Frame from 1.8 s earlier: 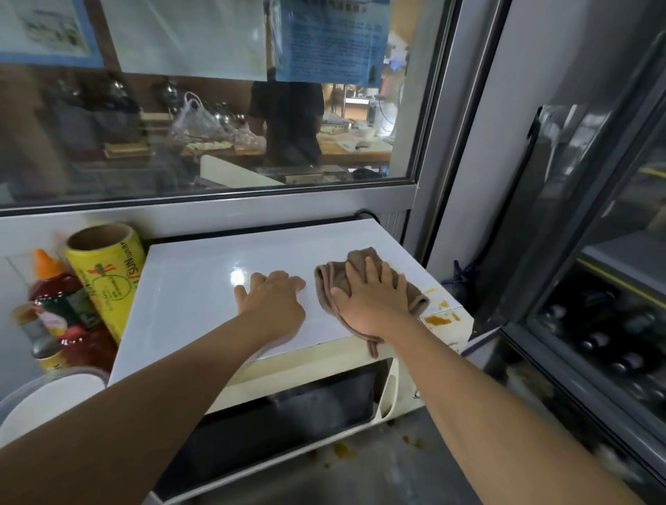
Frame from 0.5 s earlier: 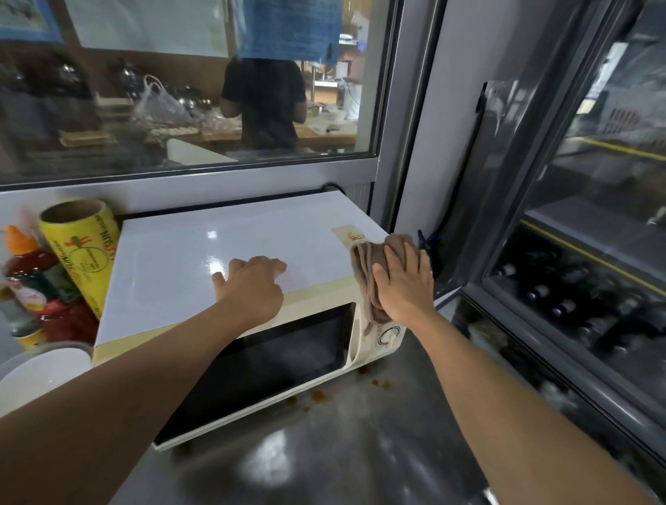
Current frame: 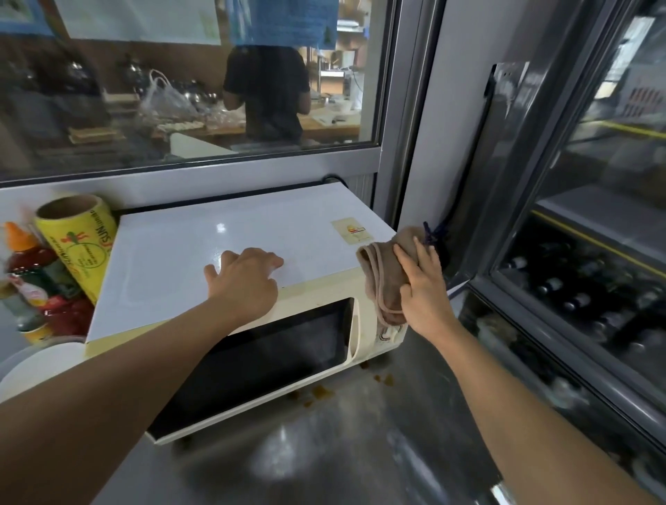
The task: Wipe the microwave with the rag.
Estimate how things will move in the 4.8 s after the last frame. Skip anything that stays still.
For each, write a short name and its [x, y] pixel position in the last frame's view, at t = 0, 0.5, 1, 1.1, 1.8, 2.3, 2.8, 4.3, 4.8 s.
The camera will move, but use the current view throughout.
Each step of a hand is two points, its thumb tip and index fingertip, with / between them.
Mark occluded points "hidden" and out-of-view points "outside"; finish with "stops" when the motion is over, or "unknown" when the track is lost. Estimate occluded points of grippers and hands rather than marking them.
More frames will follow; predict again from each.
brown rag: [391, 275] [398, 275] [385, 275] [380, 276] [313, 298] [307, 299] [278, 307] [113, 356] [142, 347]
left hand: [262, 277]/[282, 257] [276, 275]/[286, 254] [273, 275]/[286, 254] [272, 275]/[286, 253] [182, 302]/[203, 278] [109, 330]/[136, 302] [101, 334]/[132, 307] [46, 343]/[66, 316] [60, 357]/[79, 319]
right hand: [405, 280]/[399, 243] [416, 279]/[397, 243] [407, 281]/[385, 247] [402, 283]/[382, 250] [332, 309]/[310, 271] [315, 318]/[286, 274] [300, 308]/[282, 275] [118, 366]/[107, 326] [117, 370]/[127, 320]

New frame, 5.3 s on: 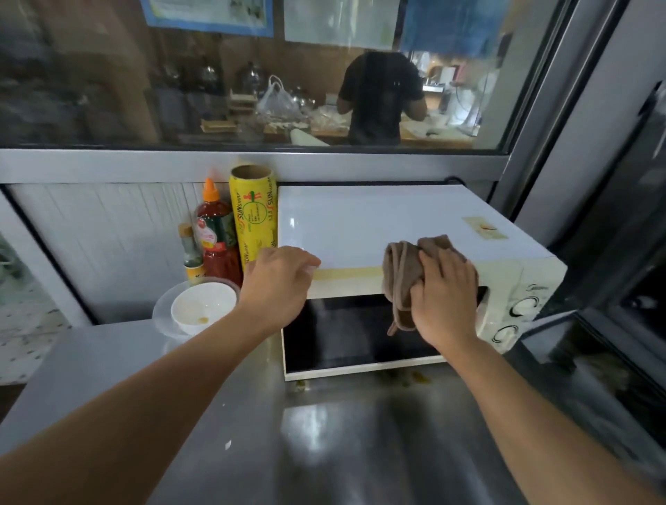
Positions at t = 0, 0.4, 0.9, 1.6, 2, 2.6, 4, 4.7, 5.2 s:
brown rag: [421, 278] [444, 277] [527, 265] [481, 223] [462, 206] [485, 226] [530, 319] [526, 323] [503, 357]
left hand: [305, 263]/[320, 257] [379, 255]/[389, 244] [459, 241]/[459, 229] [458, 211]/[455, 203] [456, 210]/[453, 202] [467, 218]/[466, 213] [492, 267]/[492, 253] stops
right hand: [421, 280]/[423, 256] [460, 281]/[452, 254] [539, 253]/[527, 235] [476, 205]/[470, 204] [457, 190]/[455, 180] [482, 210]/[478, 196] [544, 301]/[522, 303] [540, 298]/[519, 292] [514, 334]/[498, 329]

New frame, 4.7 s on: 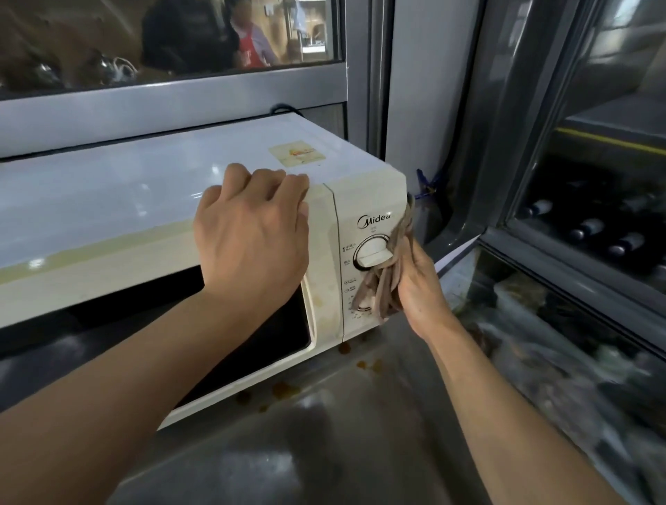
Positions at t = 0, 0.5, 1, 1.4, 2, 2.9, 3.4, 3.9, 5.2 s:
brown rag: [388, 273] [382, 325] [373, 300] [372, 299] [363, 309] [359, 280] [352, 248] [362, 243] [356, 300]
right hand: [395, 231]/[373, 232] [388, 291]/[371, 289] [349, 314]/[355, 277] [381, 301]/[391, 265] [348, 332]/[344, 302] [343, 304]/[345, 249] [342, 279]/[344, 229] [349, 254]/[356, 226] [359, 297]/[355, 277]

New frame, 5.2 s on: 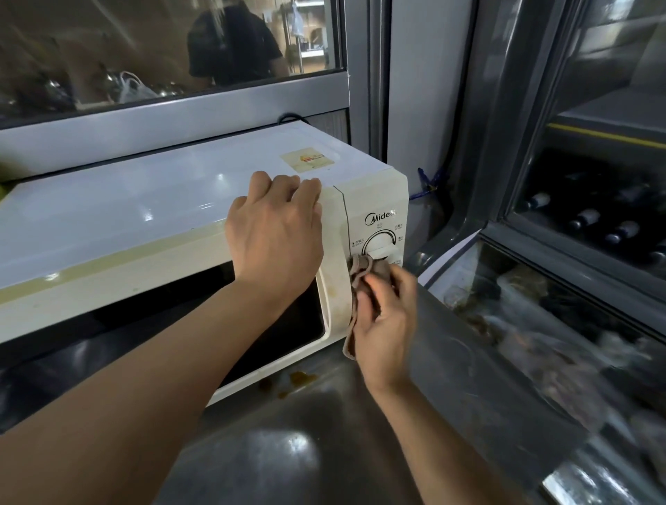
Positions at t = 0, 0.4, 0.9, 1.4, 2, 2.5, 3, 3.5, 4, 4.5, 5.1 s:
brown rag: [365, 292] [387, 302] [393, 307] [393, 310] [356, 327] [350, 324] [350, 323] [355, 318] [354, 339] [358, 342] [329, 362]
right hand: [368, 289]/[364, 271] [410, 271]/[408, 264] [396, 287]/[397, 283] [399, 286]/[401, 281] [365, 304]/[366, 299] [372, 304]/[377, 288] [370, 299]/[375, 286] [365, 289]/[366, 277] [361, 317]/[360, 314] [387, 317]/[389, 314] [351, 328]/[353, 323]

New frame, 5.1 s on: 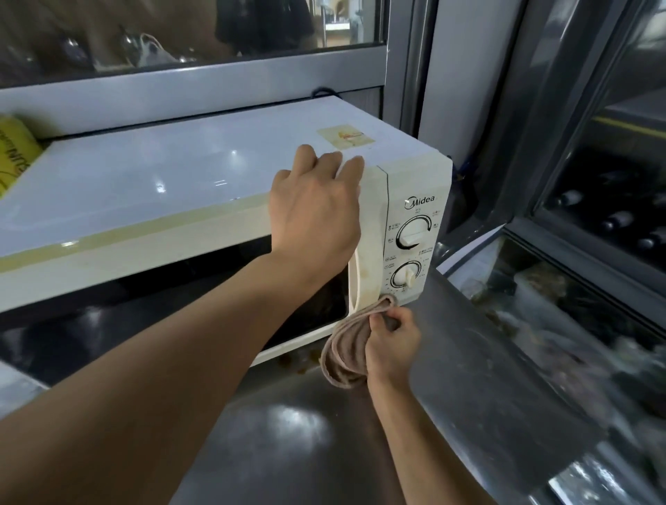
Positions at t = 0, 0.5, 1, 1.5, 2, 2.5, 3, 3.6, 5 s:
brown rag: [351, 344] [356, 241] [358, 278] [357, 260] [352, 251] [349, 316] [347, 316] [356, 303] [318, 269]
left hand: [342, 184]/[346, 168] [268, 185]/[282, 166] [257, 200]/[276, 179] [256, 207]/[273, 186] [257, 199]/[276, 178] [260, 196]/[275, 180] [256, 196]/[274, 178] [257, 200]/[276, 185] [65, 267]/[100, 232]
right hand: [374, 312]/[377, 308] [362, 205]/[366, 194] [370, 256]/[376, 244] [348, 254]/[365, 238] [348, 229]/[366, 221] [350, 306]/[366, 299] [354, 304]/[371, 299] [354, 292]/[370, 286] [308, 300]/[328, 245]

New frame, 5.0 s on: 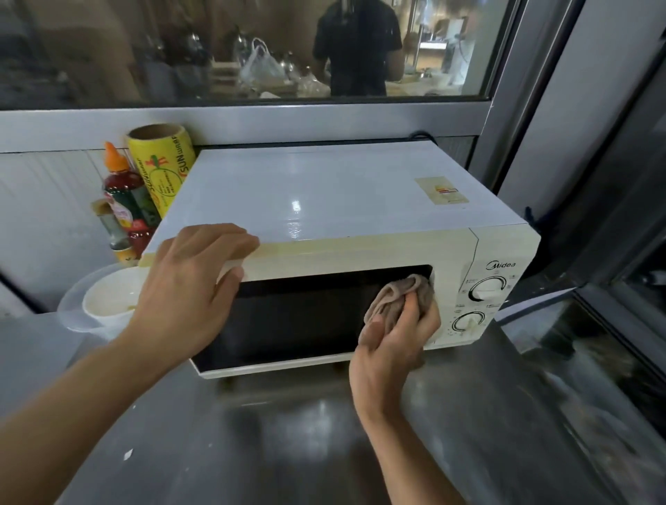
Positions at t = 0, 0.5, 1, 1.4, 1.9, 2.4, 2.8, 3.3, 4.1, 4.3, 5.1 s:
brown rag: [398, 302] [395, 293] [392, 296] [383, 294] [313, 310] [252, 314] [233, 311] [236, 326] [274, 341] [277, 348] [306, 316]
left hand: [235, 269]/[253, 244] [185, 274]/[212, 248] [180, 276]/[209, 248] [178, 275]/[210, 249] [163, 279]/[192, 242] [128, 299]/[166, 251] [117, 302]/[161, 249] [123, 304]/[167, 248] [159, 297]/[168, 253] [170, 291]/[171, 254] [180, 272]/[170, 257]
right hand: [383, 325]/[411, 284] [377, 320]/[416, 275] [347, 304]/[396, 275] [365, 300]/[397, 279] [309, 313]/[320, 282] [242, 316]/[238, 294] [213, 312]/[200, 291] [228, 342]/[196, 329] [274, 363]/[253, 347] [282, 366]/[266, 354] [306, 336]/[280, 319]

